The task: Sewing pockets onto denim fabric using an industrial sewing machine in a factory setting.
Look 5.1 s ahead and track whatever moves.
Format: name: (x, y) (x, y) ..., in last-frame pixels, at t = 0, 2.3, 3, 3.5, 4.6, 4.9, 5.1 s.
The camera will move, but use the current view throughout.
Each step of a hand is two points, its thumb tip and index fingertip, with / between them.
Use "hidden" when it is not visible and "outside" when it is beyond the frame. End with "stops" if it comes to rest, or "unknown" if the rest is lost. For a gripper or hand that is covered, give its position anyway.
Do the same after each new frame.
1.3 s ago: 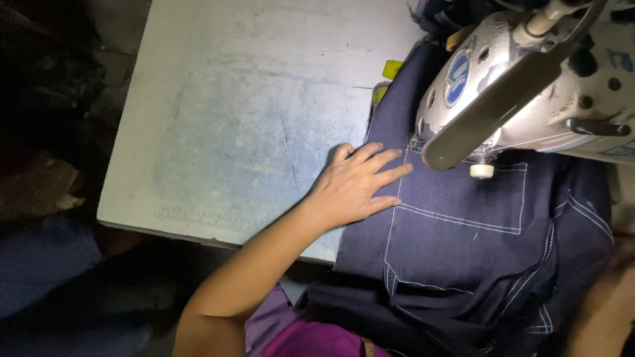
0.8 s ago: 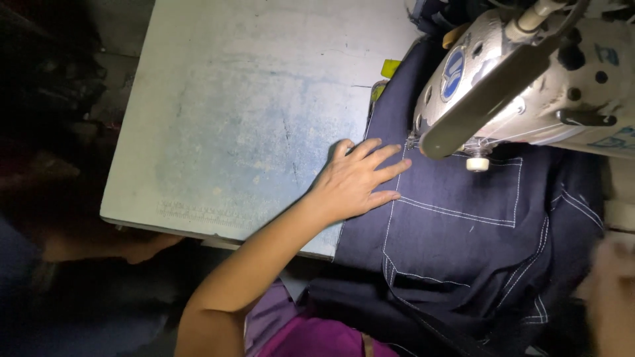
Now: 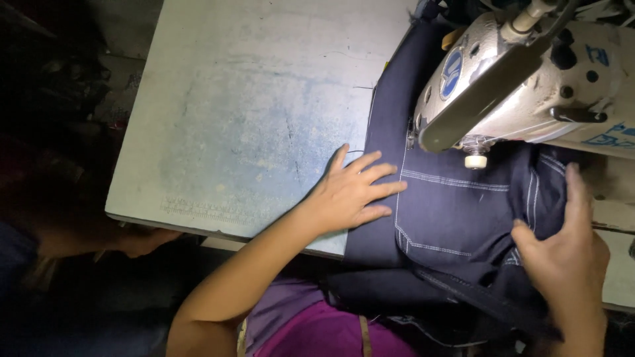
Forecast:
dark denim garment with white stitching: (451, 213) (429, 194) (433, 201) (427, 217) (422, 205) stops
left hand: (390, 212)/(405, 185) (387, 159)/(403, 154) (379, 259)/(390, 249) (379, 162)/(386, 159) (380, 152)/(402, 144) stops
right hand: (520, 224)/(574, 166) (572, 126)/(594, 110) (522, 163)/(568, 135) (501, 252)/(514, 200) (498, 236)/(519, 184) stops

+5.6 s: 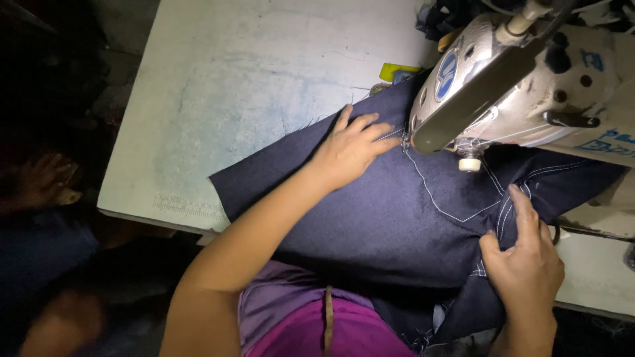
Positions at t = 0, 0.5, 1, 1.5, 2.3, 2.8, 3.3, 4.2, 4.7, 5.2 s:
dark denim garment with white stitching: (422, 208) (423, 210) (419, 209) (421, 207) (401, 207) (400, 211) (400, 194) (397, 184) (399, 179) (400, 176)
left hand: (374, 150)/(399, 140) (382, 164)/(399, 141) (385, 161)/(400, 143) (369, 211)/(364, 175) (349, 188)/(345, 155) (361, 224)/(363, 182) (376, 211)/(393, 202) (382, 161)/(399, 156) (379, 150)/(396, 141) (380, 175)/(371, 141)
right hand: (491, 238)/(515, 187) (468, 171)/(486, 184) (473, 163)/(477, 156) (553, 154)/(590, 128) (529, 246)/(532, 224) (422, 264)/(416, 247) (433, 245)/(411, 216) (441, 199)/(418, 169) (469, 172)/(496, 180) (524, 160)/(539, 150)

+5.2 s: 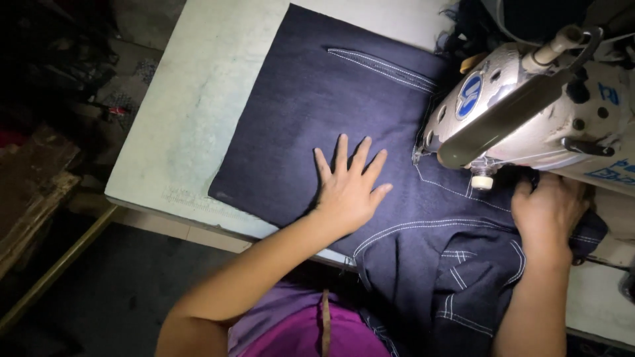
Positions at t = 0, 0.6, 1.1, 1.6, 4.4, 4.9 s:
dark denim garment with white stitching: (407, 188) (401, 186) (403, 188) (396, 199) (172, 356) (172, 356)
left hand: (389, 186)/(383, 152) (390, 188)/(390, 153) (390, 186)/(390, 153) (388, 187)/(389, 154) outside (257, 273)/(253, 222)

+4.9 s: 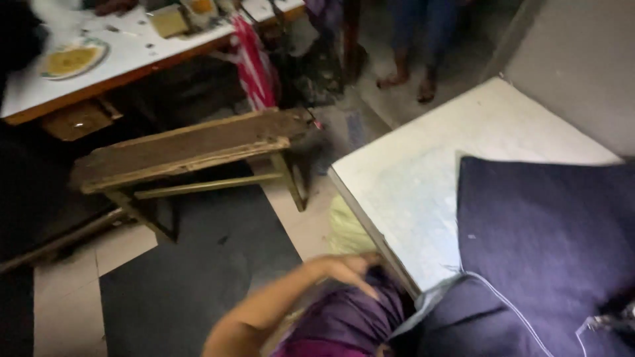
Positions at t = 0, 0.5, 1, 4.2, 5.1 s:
dark denim garment with white stitching: (531, 273) (600, 292) (625, 319) (567, 330) (544, 307)
left hand: (375, 296)/(387, 261) (378, 227)/(377, 228) (551, 331)/(579, 334) (422, 334)/(406, 318) outside

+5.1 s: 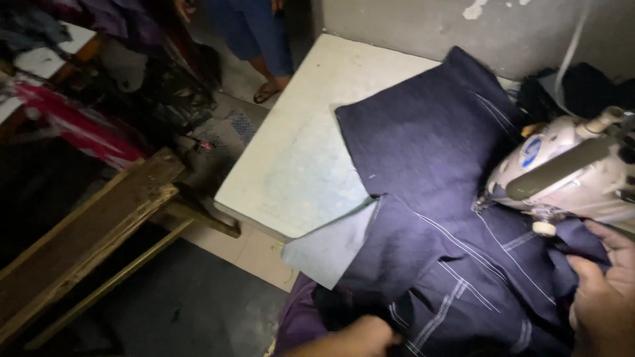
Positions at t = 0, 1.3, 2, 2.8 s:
dark denim garment with white stitching: (437, 223) (436, 223) (439, 211) (434, 196)
left hand: (371, 334)/(375, 338) (452, 236)/(467, 224) (455, 222)/(471, 209) (428, 243)/(456, 249)
right hand: (571, 254)/(593, 221) (543, 309)/(610, 285) (559, 300)/(587, 258) (564, 286)/(576, 252)

